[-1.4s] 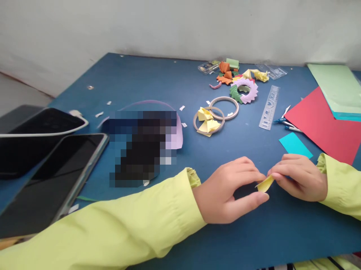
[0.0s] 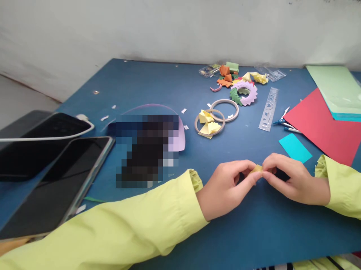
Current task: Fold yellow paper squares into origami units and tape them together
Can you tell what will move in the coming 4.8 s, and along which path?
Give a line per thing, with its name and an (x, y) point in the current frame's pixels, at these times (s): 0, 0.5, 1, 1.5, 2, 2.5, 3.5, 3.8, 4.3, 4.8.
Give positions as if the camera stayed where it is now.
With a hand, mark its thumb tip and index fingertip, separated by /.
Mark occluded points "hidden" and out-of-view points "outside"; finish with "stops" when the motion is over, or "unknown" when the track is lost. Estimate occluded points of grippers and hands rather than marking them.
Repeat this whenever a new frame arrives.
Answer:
small yellow origami paper: (258, 170) (261, 169) (262, 173) (261, 172) (260, 173) (262, 176) (261, 167) (261, 168) (262, 167) (266, 172)
left hand: (261, 174)/(261, 181) (259, 172)/(260, 181) (258, 173)/(260, 186) (257, 174)/(259, 187) (256, 173)/(259, 187) (255, 177)/(254, 193) (256, 170)/(253, 188) (255, 171)/(252, 189) (255, 170)/(254, 189) (259, 178)/(256, 192)
right hand: (266, 177)/(265, 176) (264, 171)/(263, 176) (266, 170)/(265, 177) (272, 160)/(264, 173) (266, 169)/(266, 174) (264, 173)/(265, 178) (261, 182)/(266, 186) (260, 182)/(269, 186) (261, 183)/(267, 187) (263, 183)/(267, 191)

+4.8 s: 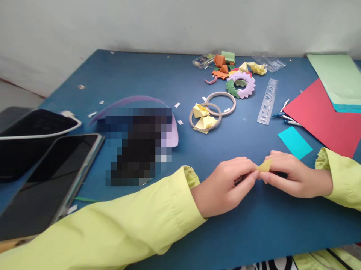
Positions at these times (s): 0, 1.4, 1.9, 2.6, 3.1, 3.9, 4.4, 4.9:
small yellow origami paper: (265, 167) (257, 170) (255, 165) (257, 166) (259, 164) (259, 176) (259, 176) (258, 179)
left hand: (257, 173)/(255, 188) (252, 172)/(246, 188) (253, 169)/(247, 170) (256, 171)/(252, 169) (250, 170)/(254, 174) (249, 182)/(255, 183) (250, 190)/(255, 181) (251, 189)/(256, 175)
right hand: (261, 178)/(266, 186) (266, 169)/(266, 171) (267, 166)/(270, 168) (270, 165)/(270, 168) (267, 175)/(263, 163) (268, 188)/(269, 187) (265, 172)/(272, 175) (275, 186)/(262, 176)

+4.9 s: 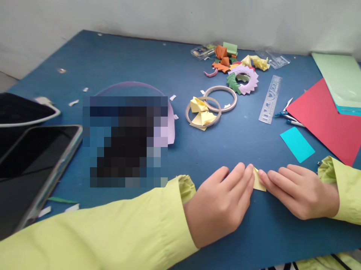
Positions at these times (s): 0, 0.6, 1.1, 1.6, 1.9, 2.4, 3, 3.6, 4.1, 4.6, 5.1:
left hand: (250, 192)/(256, 177) (252, 194)/(254, 181) (255, 194)/(259, 175) (249, 187)/(252, 167) (250, 188)/(254, 170) (251, 186)/(252, 171) (249, 184)/(249, 171) (246, 189)/(253, 173) (243, 183)/(249, 169) (243, 186)/(252, 171) (243, 186)/(253, 172)
right hand: (276, 189)/(263, 178) (273, 191)/(260, 180) (270, 187)/(261, 180) (264, 189)/(260, 179) (263, 196)/(261, 186) (263, 196)/(267, 190) (265, 195)/(264, 185) (265, 194)/(264, 186) (265, 195)/(270, 190) (267, 201)/(271, 193) (265, 192)/(257, 173)

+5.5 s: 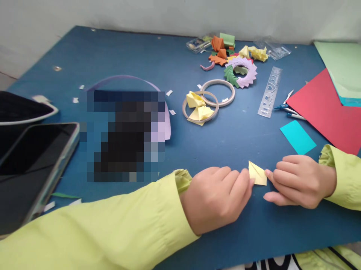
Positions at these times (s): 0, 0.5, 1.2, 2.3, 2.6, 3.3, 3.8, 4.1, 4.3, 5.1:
left hand: (249, 183)/(246, 177) (251, 173)/(245, 180) (256, 176)/(247, 185) (254, 184)/(253, 178) (253, 183)/(253, 168) (256, 186)/(256, 174) (255, 184)/(258, 169) (254, 187)/(257, 171) (252, 189)/(255, 175) (248, 184)/(256, 172)
right hand: (268, 197)/(284, 191) (270, 209)/(260, 189) (263, 188)/(261, 172) (262, 180)/(255, 165) (262, 182)/(255, 164) (267, 175)/(260, 169) (265, 173)/(258, 167) (264, 174)/(256, 163) (264, 173)/(256, 164) (266, 171)/(257, 166)

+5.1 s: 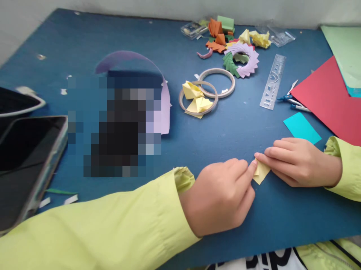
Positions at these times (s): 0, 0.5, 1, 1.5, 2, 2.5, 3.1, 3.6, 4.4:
left hand: (250, 179)/(257, 166) (251, 194)/(243, 198) (255, 176)/(255, 170) (259, 174)/(253, 180) (256, 165)/(247, 167) (253, 167)/(259, 158) (252, 167)/(259, 156) (252, 167)/(260, 155) (251, 170)/(263, 155)
right hand: (268, 166)/(259, 161) (269, 165)/(258, 159) (265, 179)/(270, 170) (273, 170)/(270, 171) (270, 164)/(282, 174) (270, 170)/(264, 156) (268, 172)/(260, 158) (263, 183)/(263, 162) (267, 179)/(266, 168)

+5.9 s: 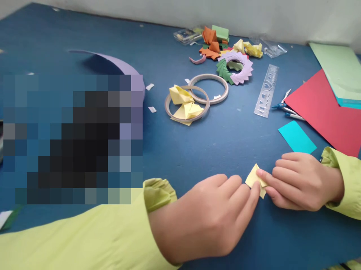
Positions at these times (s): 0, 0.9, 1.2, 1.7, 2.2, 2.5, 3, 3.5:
left hand: (248, 206)/(255, 192) (252, 210)/(256, 201) (253, 207)/(259, 198) (251, 218)/(256, 203) (253, 215)/(255, 203) (252, 221)/(253, 204) (252, 219)/(256, 202) (257, 215)/(257, 203)
right hand: (268, 192)/(262, 181) (266, 187)/(257, 165) (271, 190)/(259, 170) (287, 209)/(272, 196) (279, 207)/(280, 203) (284, 225)/(264, 202) (274, 206)/(279, 197) (273, 199)/(266, 198)

